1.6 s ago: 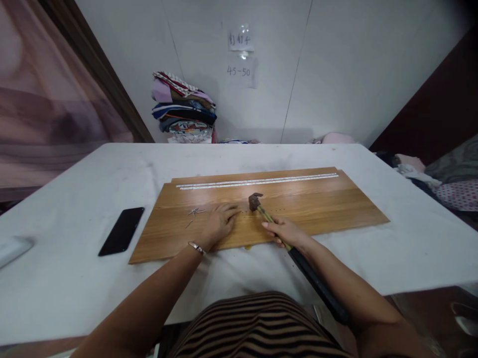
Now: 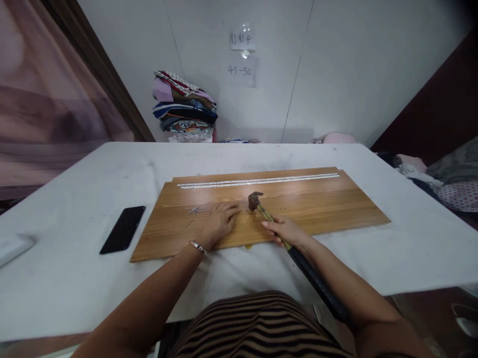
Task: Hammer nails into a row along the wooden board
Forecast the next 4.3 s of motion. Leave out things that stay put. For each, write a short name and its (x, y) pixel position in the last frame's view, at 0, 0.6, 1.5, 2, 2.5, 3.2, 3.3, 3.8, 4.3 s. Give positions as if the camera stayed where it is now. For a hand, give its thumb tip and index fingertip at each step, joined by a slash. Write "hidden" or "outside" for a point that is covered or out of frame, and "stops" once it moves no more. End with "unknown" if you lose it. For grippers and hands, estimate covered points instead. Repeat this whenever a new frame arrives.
claw hammer with yellow and black handle: (291, 250) (291, 251) (291, 250) (291, 250) (291, 250) (291, 249) (291, 250) (292, 242) (232, 216)
left hand: (234, 215)/(241, 211) (233, 215)/(241, 211) (234, 215)/(241, 211) (234, 214)/(241, 211) (235, 215)/(243, 211) (235, 217)/(245, 213) (235, 216)/(245, 212) (234, 211)/(240, 210) (249, 163)/(255, 176)
right hand: (259, 223)/(269, 227) (260, 224)/(269, 227) (259, 224)/(269, 227) (259, 224)/(269, 227) (261, 224)/(272, 230) (259, 226)/(266, 227) (259, 224)/(268, 227) (262, 216)/(266, 216) (230, 186)/(233, 168)

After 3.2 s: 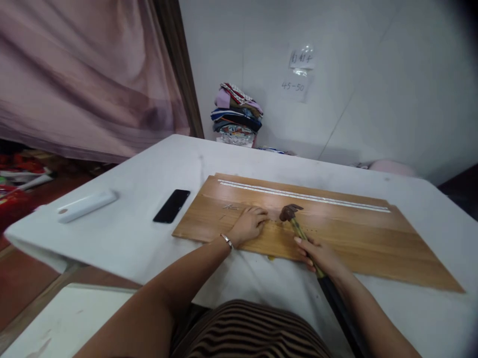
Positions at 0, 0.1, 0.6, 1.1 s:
claw hammer with yellow and black handle: (322, 276) (321, 277) (323, 269) (266, 221)
left hand: (263, 223)/(273, 221) (263, 222)/(273, 221) (263, 216)/(269, 217) (295, 175)/(296, 188)
right hand: (290, 239)/(295, 243) (290, 237)/(297, 243) (294, 230)/(296, 231) (271, 192)/(276, 176)

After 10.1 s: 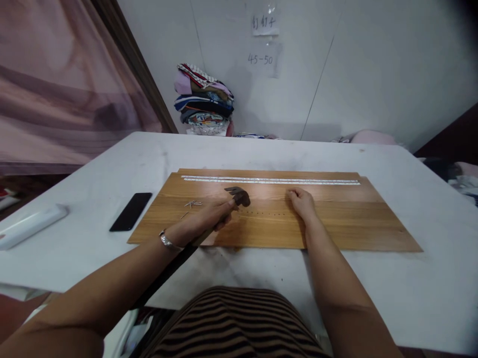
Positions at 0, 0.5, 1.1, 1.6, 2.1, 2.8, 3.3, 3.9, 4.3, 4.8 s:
left hand: (238, 198)/(242, 209) (238, 205)/(241, 218) stops

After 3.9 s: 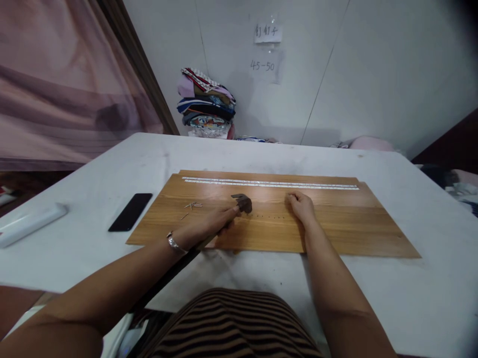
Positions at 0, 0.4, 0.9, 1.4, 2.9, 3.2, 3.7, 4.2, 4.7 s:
claw hammer with yellow and black handle: (199, 248) (200, 248) (200, 248) (200, 248) (294, 238) (307, 233) (300, 238) (291, 253) (289, 258)
left hand: (241, 208)/(240, 222) (242, 207)/(239, 222) (242, 208)/(241, 221) (241, 208)/(241, 221) (286, 172)/(284, 183) unknown
right hand: (290, 196)/(285, 195) (290, 196)/(285, 195) (289, 195)/(285, 194) (289, 196)/(285, 194) (277, 194)/(278, 203) (283, 194)/(280, 198) (268, 212)/(264, 209) (265, 226)/(272, 231) (261, 231)/(260, 224)

